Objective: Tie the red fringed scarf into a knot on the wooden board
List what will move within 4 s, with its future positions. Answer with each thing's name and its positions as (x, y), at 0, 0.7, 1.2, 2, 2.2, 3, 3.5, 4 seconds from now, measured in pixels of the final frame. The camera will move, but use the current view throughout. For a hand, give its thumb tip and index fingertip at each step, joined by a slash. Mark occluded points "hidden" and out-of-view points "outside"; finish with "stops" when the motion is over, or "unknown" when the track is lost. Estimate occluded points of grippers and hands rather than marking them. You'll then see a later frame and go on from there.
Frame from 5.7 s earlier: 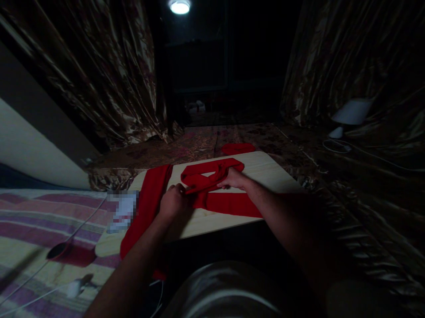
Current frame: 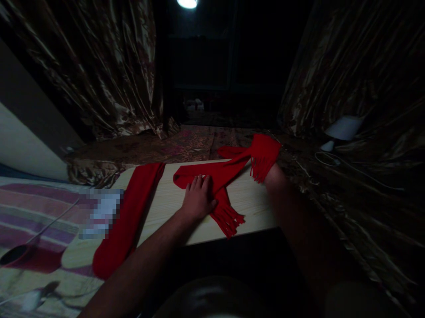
red fringed scarf: (220, 176) (222, 182) (222, 182) (217, 183) stops
left hand: (215, 201)/(209, 176) (210, 208)/(209, 189) stops

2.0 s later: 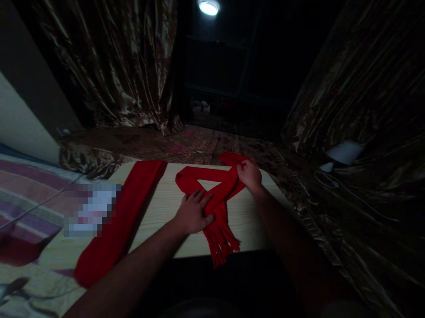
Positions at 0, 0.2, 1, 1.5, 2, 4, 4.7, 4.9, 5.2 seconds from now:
right hand: (240, 165)/(241, 164) (234, 170)/(240, 163) (247, 178)/(248, 166) (255, 176)/(257, 164) unknown

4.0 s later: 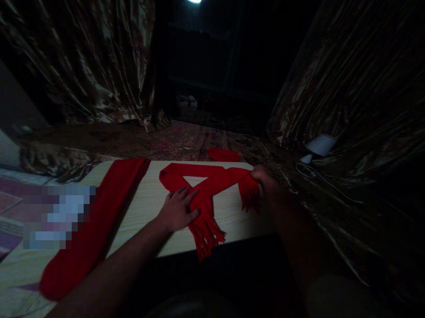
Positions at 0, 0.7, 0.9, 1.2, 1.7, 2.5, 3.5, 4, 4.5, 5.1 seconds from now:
right hand: (251, 176)/(253, 174) (243, 189)/(241, 183) (247, 189)/(242, 182) (228, 194)/(227, 191) (230, 194)/(227, 191) (223, 178)/(218, 176) (231, 174)/(231, 175) (229, 171)/(227, 168) unknown

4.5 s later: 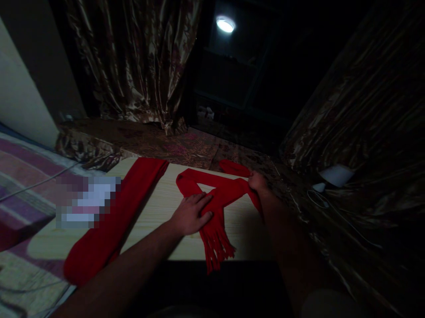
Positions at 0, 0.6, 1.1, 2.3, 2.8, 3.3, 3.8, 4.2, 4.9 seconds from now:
red fringed scarf: (222, 194) (221, 195) (222, 196) (215, 199) (215, 200) (211, 202) (212, 200) (215, 201) (220, 198)
left hand: (210, 213)/(211, 196) (209, 217)/(212, 202) (210, 217)/(213, 202) (191, 197)/(190, 200) (190, 199)/(194, 193) unknown

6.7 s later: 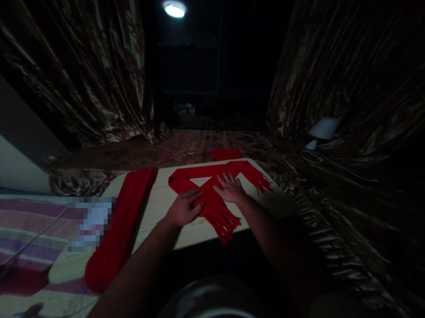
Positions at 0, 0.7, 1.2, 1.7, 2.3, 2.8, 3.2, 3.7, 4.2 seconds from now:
left hand: (203, 203)/(204, 192) (199, 200)/(200, 191) (199, 198)/(200, 191) (196, 195)/(194, 190) stops
right hand: (214, 186)/(218, 175) (219, 184)/(223, 175) (227, 179)/(227, 180) stops

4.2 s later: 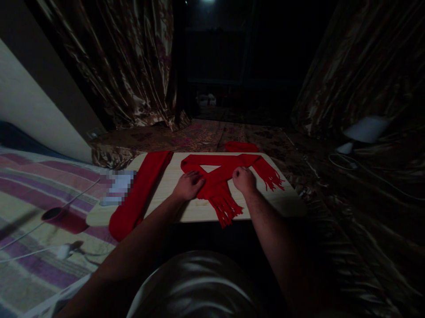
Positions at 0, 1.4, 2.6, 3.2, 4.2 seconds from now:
left hand: (204, 180)/(203, 176) (204, 180)/(204, 176) (199, 178)/(204, 177) (199, 179)/(203, 179) (182, 169)/(184, 173)
right hand: (237, 172)/(235, 174) (236, 168)/(233, 169) (218, 184)/(215, 179) (223, 188)/(221, 190) (255, 172)/(250, 165)

